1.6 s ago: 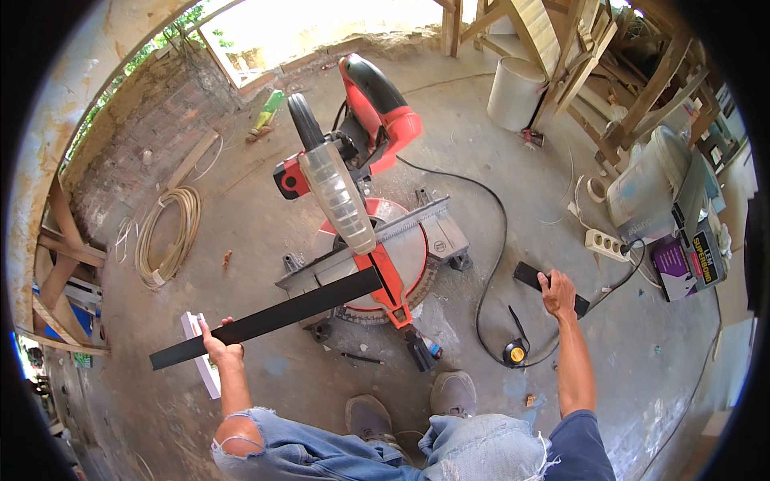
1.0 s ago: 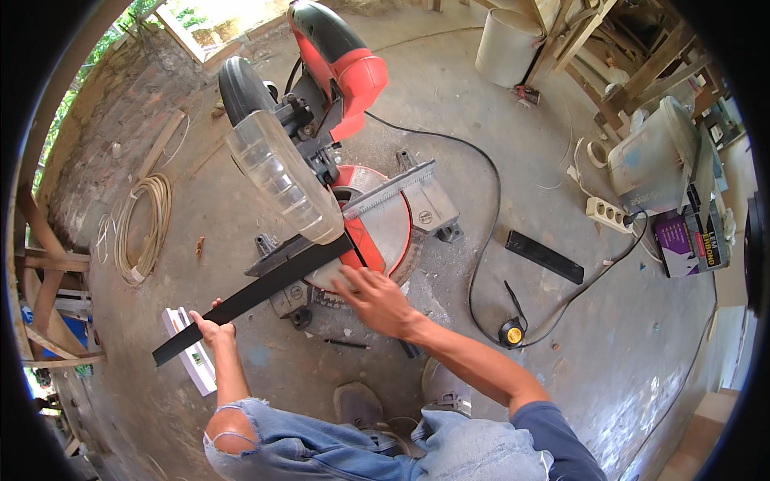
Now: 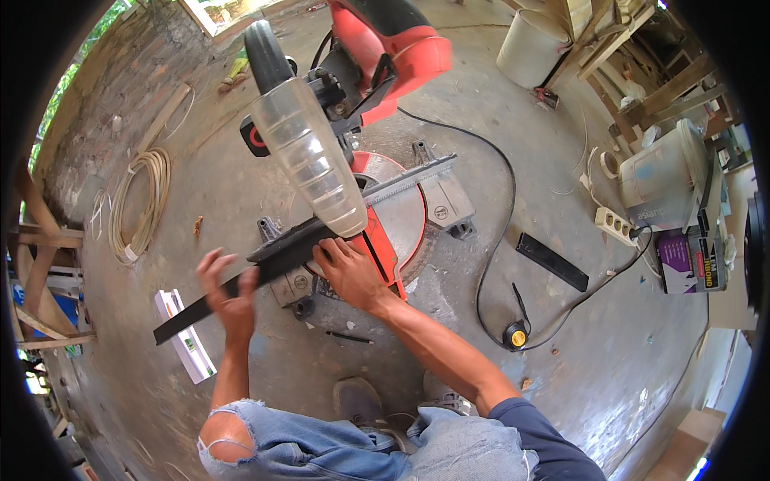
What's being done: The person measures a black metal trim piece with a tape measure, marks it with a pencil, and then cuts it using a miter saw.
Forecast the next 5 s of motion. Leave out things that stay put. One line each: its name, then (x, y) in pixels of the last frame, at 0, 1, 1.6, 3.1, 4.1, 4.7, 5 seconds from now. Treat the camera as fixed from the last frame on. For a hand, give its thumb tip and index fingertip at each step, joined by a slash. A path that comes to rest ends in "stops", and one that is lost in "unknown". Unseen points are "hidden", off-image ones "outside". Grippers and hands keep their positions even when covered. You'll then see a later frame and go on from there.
long black metal trim piece: (244, 281) (257, 279) (262, 278) hidden (260, 280) stops
red and black miter saw: (349, 180) (379, 181) (396, 197) (401, 198) (389, 201) (381, 198) (374, 200)
left hand: (253, 270)/(233, 255) (344, 251)/(335, 237) (347, 252)/(337, 241) unknown
right hand: (321, 268)/(321, 253) (436, 93)/(458, 35) (486, 243)/(563, 187) (484, 244)/(566, 191) (494, 236)/(527, 203) (477, 192)/(477, 153) (493, 160)/(458, 181)

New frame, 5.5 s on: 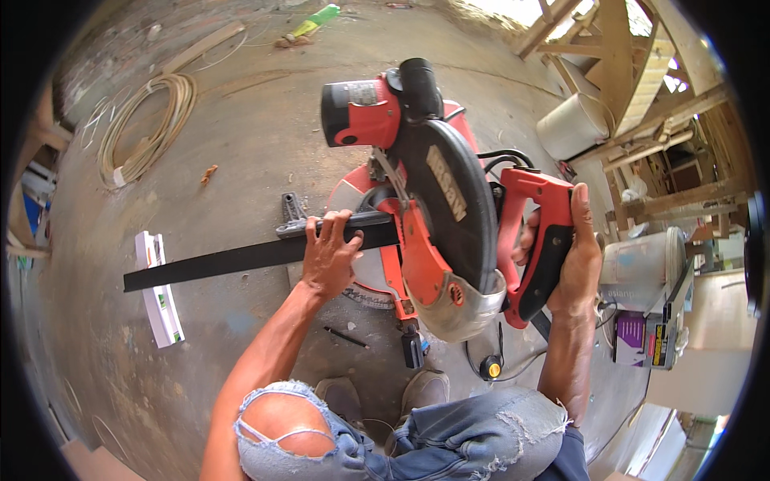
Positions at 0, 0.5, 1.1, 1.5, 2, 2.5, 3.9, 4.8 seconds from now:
red and black miter saw: (427, 204) (429, 202) (430, 204) (428, 205) (427, 207) (427, 207) (434, 229) (434, 216)
left hand: (356, 258)/(359, 236) (362, 256)/(363, 234) (362, 254)/(363, 236) (362, 255)/(363, 235) (362, 255)/(362, 236) (361, 256)/(362, 234) (345, 249)/(351, 229) (333, 253)/(333, 232)
right hand: (588, 188)/(534, 216) (589, 178)/(542, 208) (591, 183)/(542, 215) (590, 188)/(540, 219) (588, 196)/(538, 224) (588, 197)/(537, 223) (573, 165)/(523, 216) (582, 118)/(536, 175)

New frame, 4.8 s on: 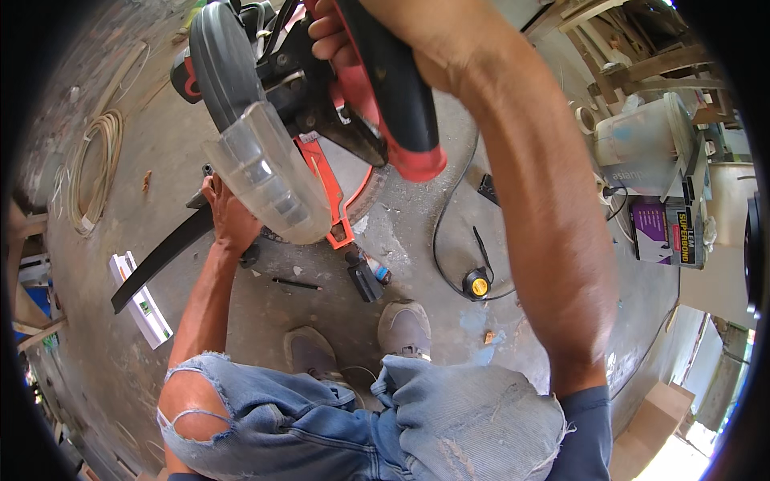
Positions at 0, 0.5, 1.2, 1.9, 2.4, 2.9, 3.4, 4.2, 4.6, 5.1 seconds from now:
long black metal trim piece: (189, 232) (191, 227) (193, 227) (174, 239) (130, 272) (186, 233) (193, 226) stops
right hand: outside/(328, 0) outside (527, 14)/(483, 10) (350, 262)/(341, 238) (345, 263)/(343, 236) (355, 278)/(369, 262) (347, 270)/(361, 271) (355, 282)/(347, 272) (341, 280)/(353, 278) (350, 277)/(363, 278)

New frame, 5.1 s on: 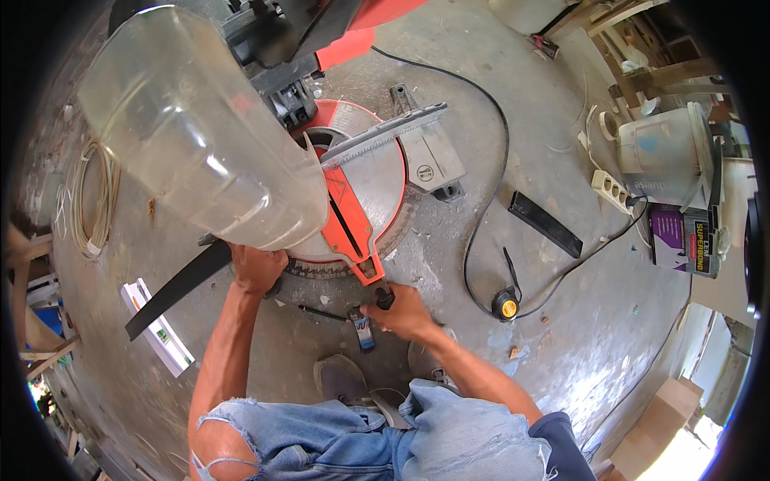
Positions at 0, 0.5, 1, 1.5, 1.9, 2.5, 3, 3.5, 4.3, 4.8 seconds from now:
right hand: (375, 302)/(388, 301) (373, 307)/(389, 303) (373, 306)/(392, 299) (382, 324)/(392, 302) (381, 326)/(393, 298) (379, 319)/(398, 295) (376, 289)/(381, 299) (375, 289)/(382, 295) (377, 289)/(381, 290) (384, 311)/(378, 294)

